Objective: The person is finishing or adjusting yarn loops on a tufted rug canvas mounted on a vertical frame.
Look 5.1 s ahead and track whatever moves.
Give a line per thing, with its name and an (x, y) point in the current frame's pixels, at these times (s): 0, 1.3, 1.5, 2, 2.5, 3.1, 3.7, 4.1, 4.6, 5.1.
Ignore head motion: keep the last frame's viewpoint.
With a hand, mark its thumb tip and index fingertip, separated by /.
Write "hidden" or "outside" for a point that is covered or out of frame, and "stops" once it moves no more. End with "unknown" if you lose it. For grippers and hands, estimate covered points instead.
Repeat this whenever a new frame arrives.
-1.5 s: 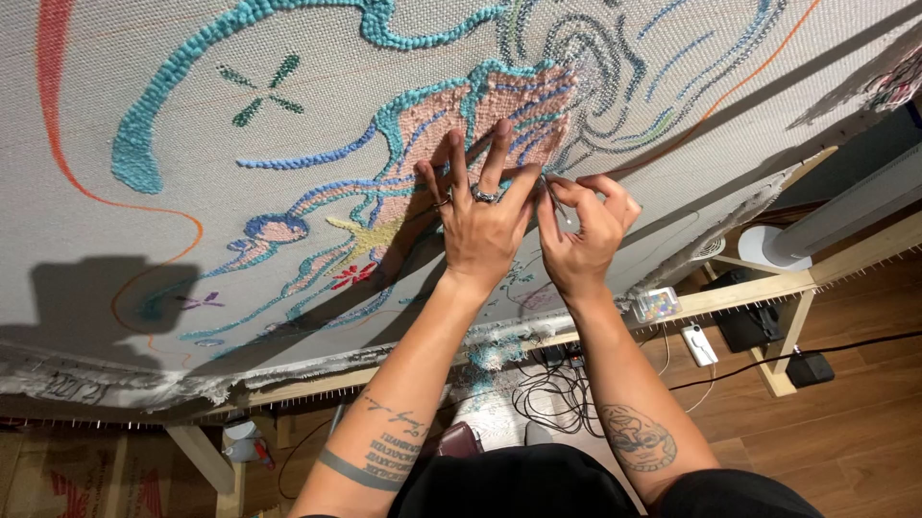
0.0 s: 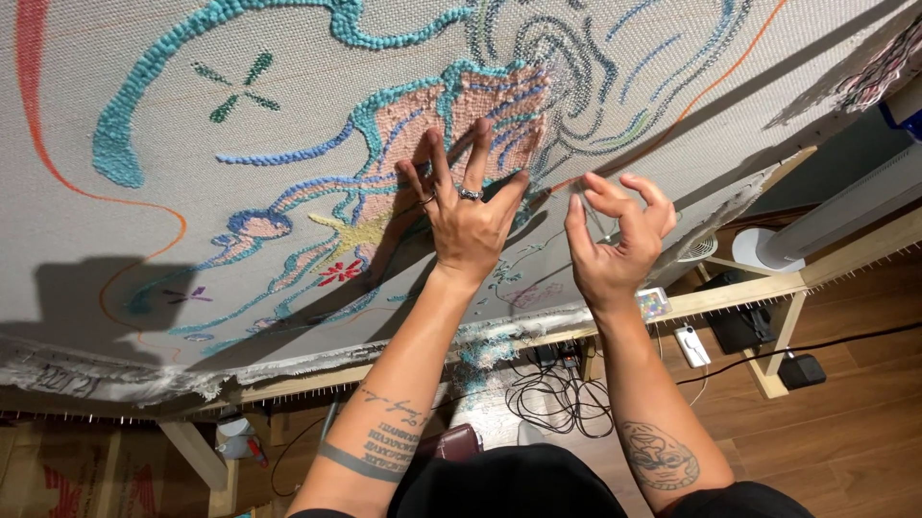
metal tweezers: (598, 220) (617, 206) (620, 205) (615, 212) (578, 218) (572, 209) (551, 208) (553, 218) (545, 229) (541, 234)
left hand: (524, 180)/(528, 173) (549, 220)/(535, 216) (553, 200)/(540, 194) (550, 196)/(538, 196) (540, 217)/(537, 209) (535, 202)/(546, 176) (518, 191)/(525, 162) (517, 190)/(532, 160) stops
right hand: (573, 192)/(584, 196) (593, 190)/(599, 180) (600, 196)/(604, 187) (595, 198)/(601, 195) (568, 207)/(571, 207) (566, 196)/(563, 203) (552, 195)/(546, 199) (552, 212)/(549, 211) (545, 218)/(542, 220) (537, 221)/(538, 229)

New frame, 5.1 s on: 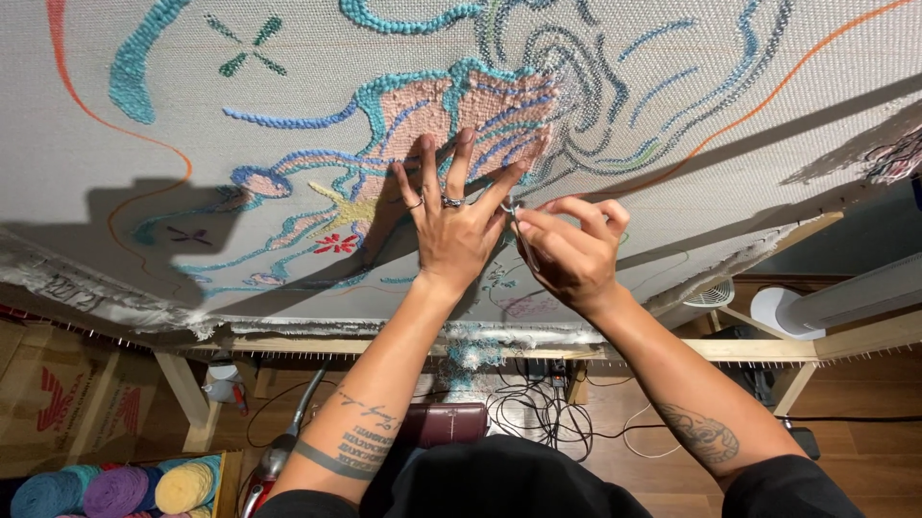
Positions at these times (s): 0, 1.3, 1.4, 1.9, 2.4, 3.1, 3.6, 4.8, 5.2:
metal tweezers: (523, 239) (531, 221) (530, 220) (527, 222) (551, 230) (536, 233) (539, 233) (607, 213) (612, 205)
teal yarn clump: hidden hidden hidden hidden (522, 195) (516, 202) (519, 197) (544, 220) (526, 247)
left hand: (509, 195)/(526, 166) (510, 194)/(526, 166) (508, 194)/(525, 167) (510, 196)/(526, 168) (508, 195)/(525, 168) (508, 196)/(524, 170) (511, 198)/(525, 170) (524, 219)/(524, 213) (523, 252)/(518, 250)
right hand: (521, 225)/(521, 233) (524, 207)/(523, 203) (524, 202)/(524, 204) (518, 208)/(522, 205) (534, 207)/(541, 217) (523, 216)/(530, 217) (526, 214)/(525, 216) (569, 214)/(586, 215) (576, 209)/(592, 205)

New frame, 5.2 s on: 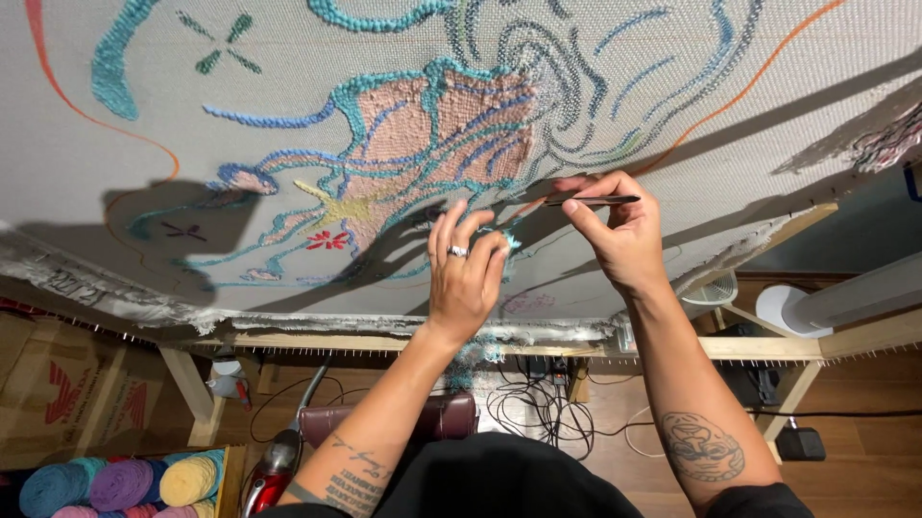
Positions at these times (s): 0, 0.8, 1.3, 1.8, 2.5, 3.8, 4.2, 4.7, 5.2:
metal tweezers: (594, 200) (587, 180) (588, 180) (596, 182) (602, 189) (602, 230) (611, 231) (582, 227) (514, 214)
left hand: (507, 248)/(503, 246) (507, 190)/(500, 188) (508, 221)/(501, 217) (515, 199)/(507, 198) (536, 267)/(514, 265) (485, 305)/(488, 284) (490, 315)/(485, 298) (508, 182)/(533, 131) (489, 181)/(518, 124)
right hand: (558, 204)/(574, 200) (567, 201)/(577, 189) (574, 198)/(584, 186) (578, 195)/(588, 181) (584, 200)/(592, 191) (583, 235)/(594, 225) (592, 235)/(609, 236) (555, 220)/(562, 201) (505, 205)/(509, 199)

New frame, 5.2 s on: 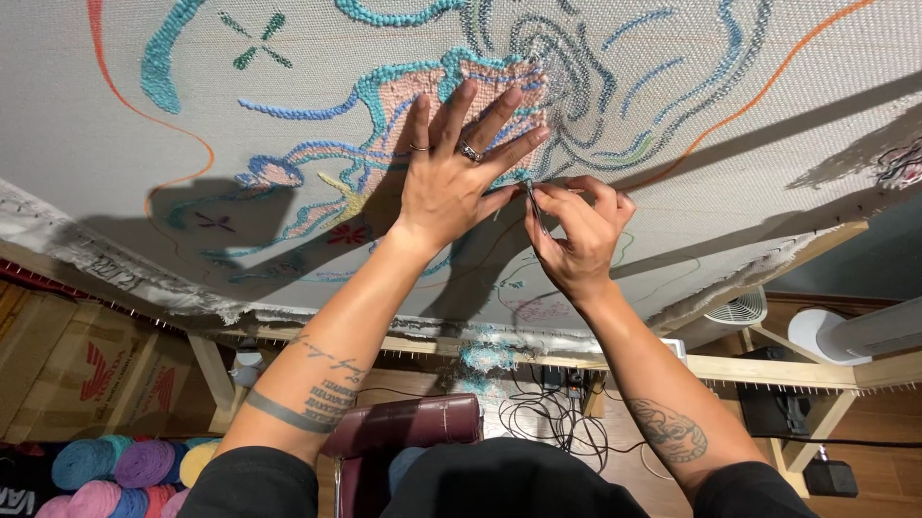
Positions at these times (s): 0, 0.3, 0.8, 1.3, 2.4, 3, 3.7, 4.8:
metal tweezers: (537, 210) (534, 218) (534, 207) (538, 210) (536, 209) (539, 206) (538, 205) (572, 207)
right hand: (530, 202)/(533, 195) (526, 210)/(528, 204) (524, 198)/(528, 190) (526, 197)/(530, 194) (525, 194)/(528, 193) (527, 195)/(532, 191) (526, 190)/(530, 191) (557, 195)/(567, 199)

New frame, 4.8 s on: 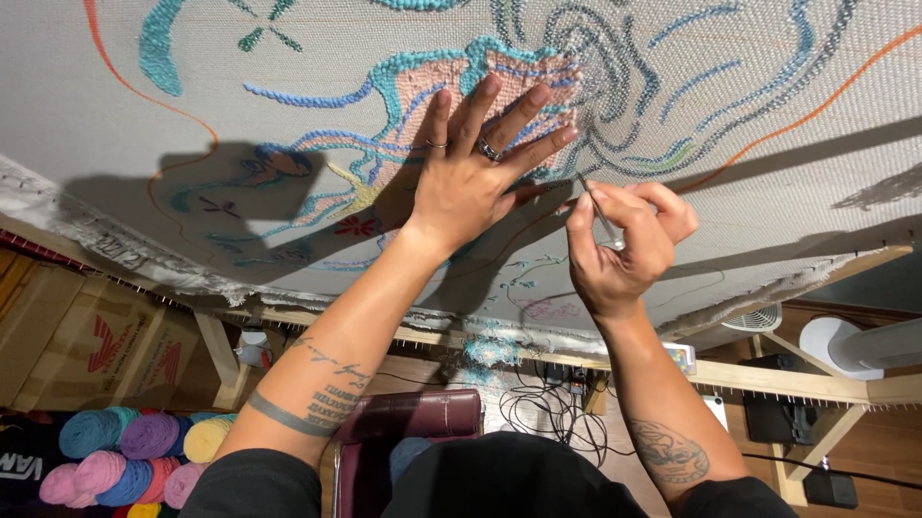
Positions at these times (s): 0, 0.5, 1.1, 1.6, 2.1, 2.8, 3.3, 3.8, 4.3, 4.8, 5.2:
metal tweezers: (599, 213) (564, 210) (564, 209) (551, 246) (557, 207) (551, 203) (572, 213) (564, 206) (597, 211) (558, 213) (566, 228)
right hand: (583, 199)/(595, 204) (551, 194)/(557, 194) (550, 194)/(558, 193) (537, 232)/(541, 230) (545, 192)/(551, 190) (540, 191)/(549, 191) (559, 200)/(563, 198) (550, 193)/(557, 190) (581, 196)/(588, 203) (545, 197)/(549, 196) (548, 208)/(554, 208)

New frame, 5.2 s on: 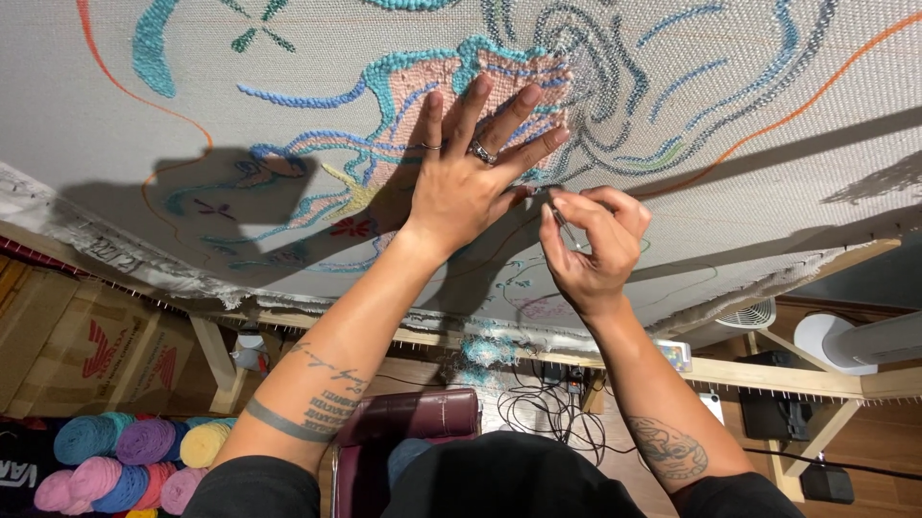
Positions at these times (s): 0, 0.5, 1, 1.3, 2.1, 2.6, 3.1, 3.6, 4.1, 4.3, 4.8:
metal tweezers: (566, 227) (555, 234) (552, 233) (567, 231) (594, 213) (632, 191) (654, 168) (651, 123) (603, 98) (585, 96) (616, 135)
small teal yarn tuft: hidden (526, 206) (526, 196) (533, 203) (554, 197) hidden hidden hidden hidden hidden hidden
left hand: (529, 174)/(567, 127) (526, 177)/(564, 127) (523, 174)/(567, 130) (542, 180)/(561, 137) (539, 204)/(513, 194) (552, 234)/(517, 227) (563, 252)/(523, 258) (577, 115)/(579, 27) (575, 92)/outside (573, 90)/outside (585, 95)/outside
right hand: (548, 207)/(554, 207) (540, 222)/(541, 220) (534, 212)/(538, 209) (548, 219)/(558, 215) (566, 205)/(577, 200) (609, 197)/(604, 184) (628, 177)/(623, 164) (639, 107)/(643, 80) (582, 75)/(593, 69) (581, 68)/(575, 73) (599, 95)/(608, 104)

